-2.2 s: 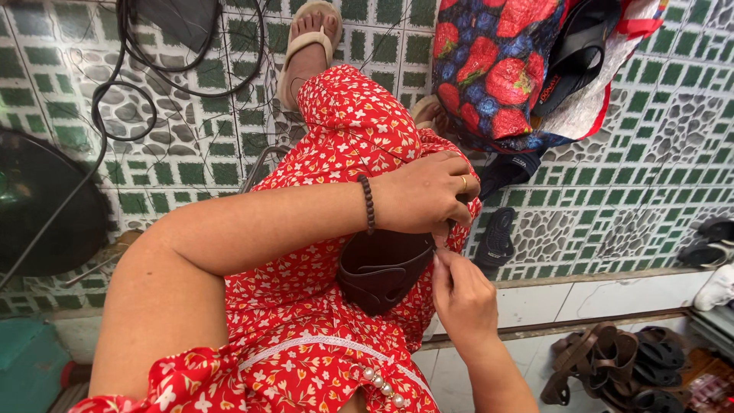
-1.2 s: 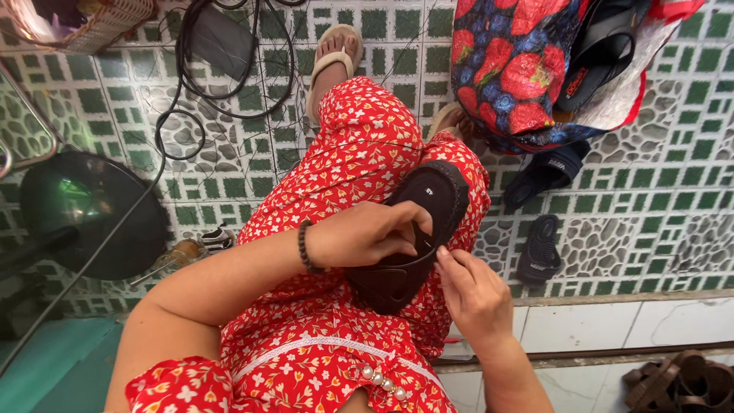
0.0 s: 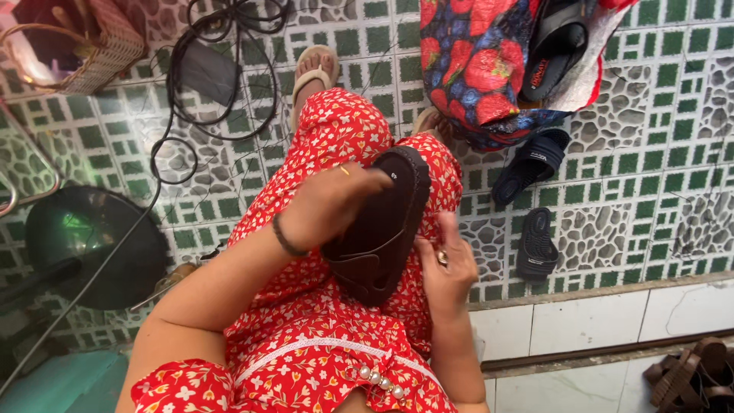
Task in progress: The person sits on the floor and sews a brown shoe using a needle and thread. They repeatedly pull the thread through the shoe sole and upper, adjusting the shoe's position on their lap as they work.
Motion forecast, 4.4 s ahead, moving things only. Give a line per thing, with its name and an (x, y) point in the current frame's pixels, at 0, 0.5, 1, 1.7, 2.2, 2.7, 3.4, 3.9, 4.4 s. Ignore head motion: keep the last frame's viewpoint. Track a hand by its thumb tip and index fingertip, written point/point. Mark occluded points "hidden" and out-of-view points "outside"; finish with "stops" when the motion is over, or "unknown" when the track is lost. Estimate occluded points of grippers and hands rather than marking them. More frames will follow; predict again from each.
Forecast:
dark brown sandal: (382, 227) (376, 228) (374, 236) (373, 212) (383, 225) (378, 234) (374, 229) stops
wooden-handled sewing awl: (443, 258) (632, 352) (416, 276) (414, 274) (420, 259) (393, 309) (454, 251) (416, 254) (439, 278)
thin dark sewing thread: (401, 212) (380, 222) (421, 227) (419, 200) hidden hidden hidden hidden hidden
left hand: (364, 195)/(387, 188) (356, 216)/(353, 180) (406, 218)/(424, 216) (403, 179)/(411, 159) (390, 251)/(394, 193) (382, 270)/(390, 212) (381, 264)/(386, 204) stops
right hand: (419, 246)/(448, 222) (650, 336)/(634, 340) (443, 251)/(424, 264) (440, 248)/(422, 258) (454, 228)/(437, 223) (379, 295)/(370, 304) (443, 236)/(466, 224) (409, 252)/(425, 235) (444, 287)/(470, 244)

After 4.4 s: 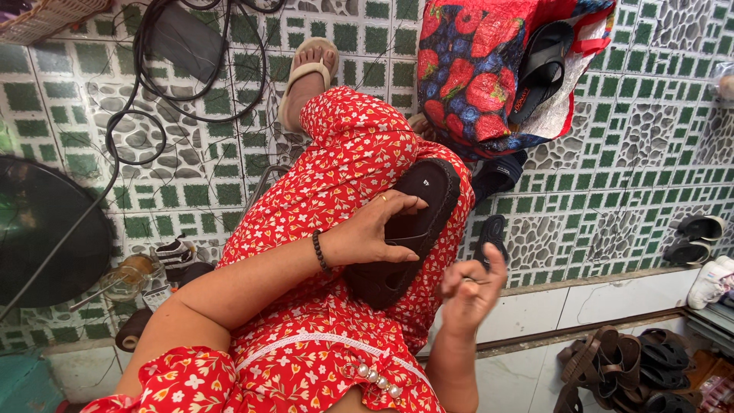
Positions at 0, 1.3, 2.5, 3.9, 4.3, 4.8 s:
dark brown sandal: (406, 232) (412, 227) (402, 225) (414, 228) (399, 237) (389, 233)
wooden-handled sewing awl: (467, 283) (465, 283) (440, 234) (477, 297) (472, 322) (524, 326)
thin dark sewing thread: hidden (451, 205) hidden (423, 203) (416, 209) (405, 216)
left hand: (417, 267)/(423, 211) (470, 146)/(479, 145) (445, 229)/(469, 201) (415, 181)/(415, 174) (421, 236)/(448, 226) (270, 113)/(276, 91)
right hand: (475, 292)/(494, 254) (466, 297)/(449, 297) (441, 249)/(442, 240) (465, 300)/(469, 269) (459, 315)/(456, 302) (551, 306)/(543, 298)

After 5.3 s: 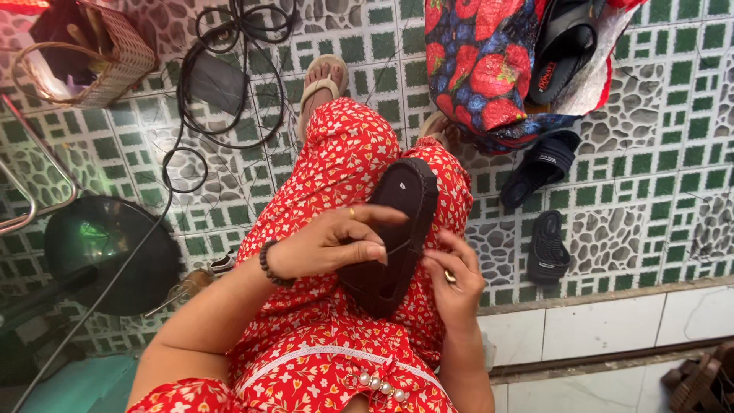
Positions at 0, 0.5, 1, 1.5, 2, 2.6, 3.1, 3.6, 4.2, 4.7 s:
dark brown sandal: (392, 237) (392, 237) (392, 237) (401, 238) (406, 245) (408, 234) (404, 242) (396, 241) (399, 227) (402, 226)
wooden-handled sewing awl: (448, 276) (416, 276) (445, 259) (428, 236) (413, 227) (426, 248) (442, 262) (456, 275) hidden hidden
thin dark sewing thread: (404, 244) (427, 195) (346, 196) hidden hidden hidden hidden hidden hidden hidden
left hand: (382, 255)/(388, 264) (435, 145)/(444, 136) (223, 117)/(225, 149) (418, 229)/(448, 186) (424, 221)/(431, 183) (386, 259)/(394, 259) (424, 241)/(415, 224) (397, 244)/(403, 193) (301, 147)/(287, 108) (388, 228)/(387, 186)
right hand: (429, 261)/(430, 255) (436, 243)/(420, 253) (451, 265)/(438, 247) (446, 265)/(429, 237) (419, 246)/(419, 235) (415, 291)/(425, 272) (483, 282)/(469, 246) (437, 266)/(429, 268) (472, 283)/(480, 251) (532, 244)/(544, 234)

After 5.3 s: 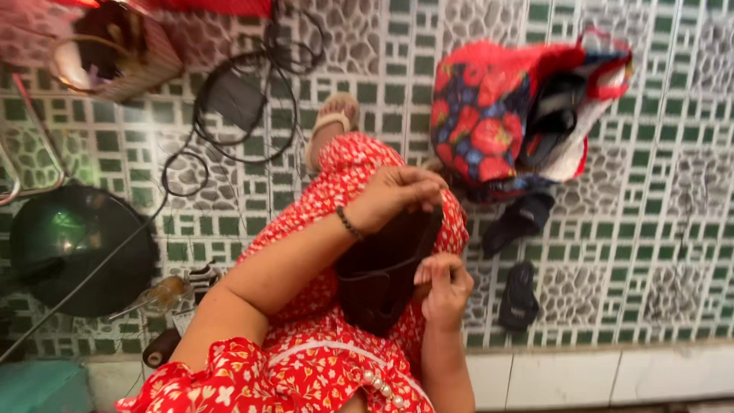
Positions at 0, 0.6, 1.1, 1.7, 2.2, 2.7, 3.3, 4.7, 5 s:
dark brown sandal: (388, 258) (388, 258) (393, 253) (391, 257) (394, 259) (404, 259) (398, 254) (388, 251) (388, 251)
wooden-handled sewing awl: (427, 289) (429, 267) (432, 249) (427, 253) (436, 266) (439, 279) (443, 294) (438, 280) (446, 286)
thin dark sewing thread: hidden (371, 233) hidden hidden hidden hidden (414, 273) hidden (400, 223)
left hand: (436, 191)/(442, 184) (249, 128)/(256, 153) (435, 242)/(450, 219) (420, 238)/(424, 224) (407, 253)/(416, 247) (437, 261)/(432, 245) (407, 283)/(427, 248) (447, 207)/(462, 200) (368, 184)/(373, 192)
right hand: (444, 268)/(428, 274) (438, 281)/(430, 264) (447, 279)/(432, 253) (427, 272)/(433, 256) (431, 278)/(435, 257) (483, 307)/(488, 277) (421, 283)/(417, 267) (461, 265)/(440, 267) (475, 283)/(450, 282)

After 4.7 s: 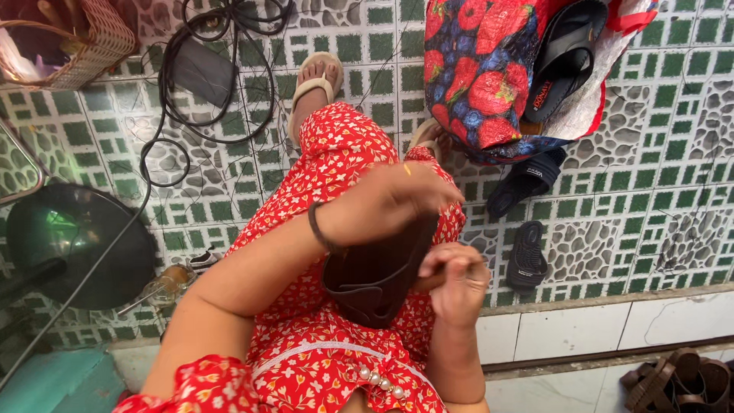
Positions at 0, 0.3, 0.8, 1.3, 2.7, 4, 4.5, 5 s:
dark brown sandal: (378, 255) (378, 255) (378, 255) (387, 253) (387, 260) (396, 253) (387, 252) (394, 247)
wooden-handled sewing awl: (438, 280) (447, 287) (430, 254) (436, 246) (426, 242) hidden hidden (418, 306)
left hand: (444, 209)/(461, 201) (349, 187)/(357, 192) (368, 216)/(381, 193) (443, 239)/(459, 211) (442, 231)/(457, 195) (456, 291)/(459, 253) (442, 245)/(443, 243) (238, 171)/(236, 182)
right hand: (463, 264)/(440, 265) (479, 285)/(451, 281) (438, 275)/(430, 255) (447, 267)/(438, 250) (434, 261)/(435, 254) (494, 256)/(518, 222) unknown

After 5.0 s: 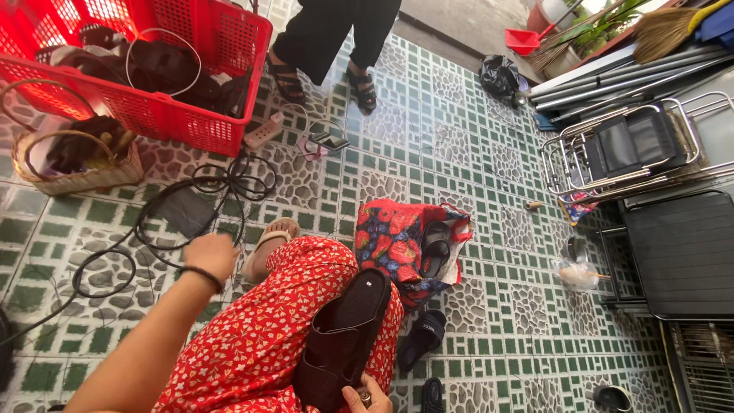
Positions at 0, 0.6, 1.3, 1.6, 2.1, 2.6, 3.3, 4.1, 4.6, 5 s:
dark brown sandal: (344, 342) (335, 341) (336, 323) (336, 322) (336, 319) (342, 320) (345, 317) (338, 307) (339, 300) (353, 313)
wooden-handled sewing awl: (364, 396) (344, 398) (376, 363) (361, 310) (363, 308) (380, 321) (382, 317) (388, 324) (382, 321) (382, 315)
left hand: (258, 250)/(244, 262) (331, 286)/(327, 287) (354, 334)/(346, 319) (349, 339)/(342, 325) (352, 328)/(355, 302) (356, 329)/(357, 292) (354, 329)/(355, 291) (333, 296)/(341, 289) (347, 307)/(349, 312) (353, 300)/(353, 298)
right hand: (346, 389)/(351, 378) (322, 392)/(340, 388) (378, 363)/(372, 348) (367, 323)/(359, 308) (371, 321)/(363, 306) (382, 334)/(375, 320) (375, 328)/(373, 315) (379, 335)/(385, 319) (371, 329)/(377, 315) (371, 316)/(376, 314)

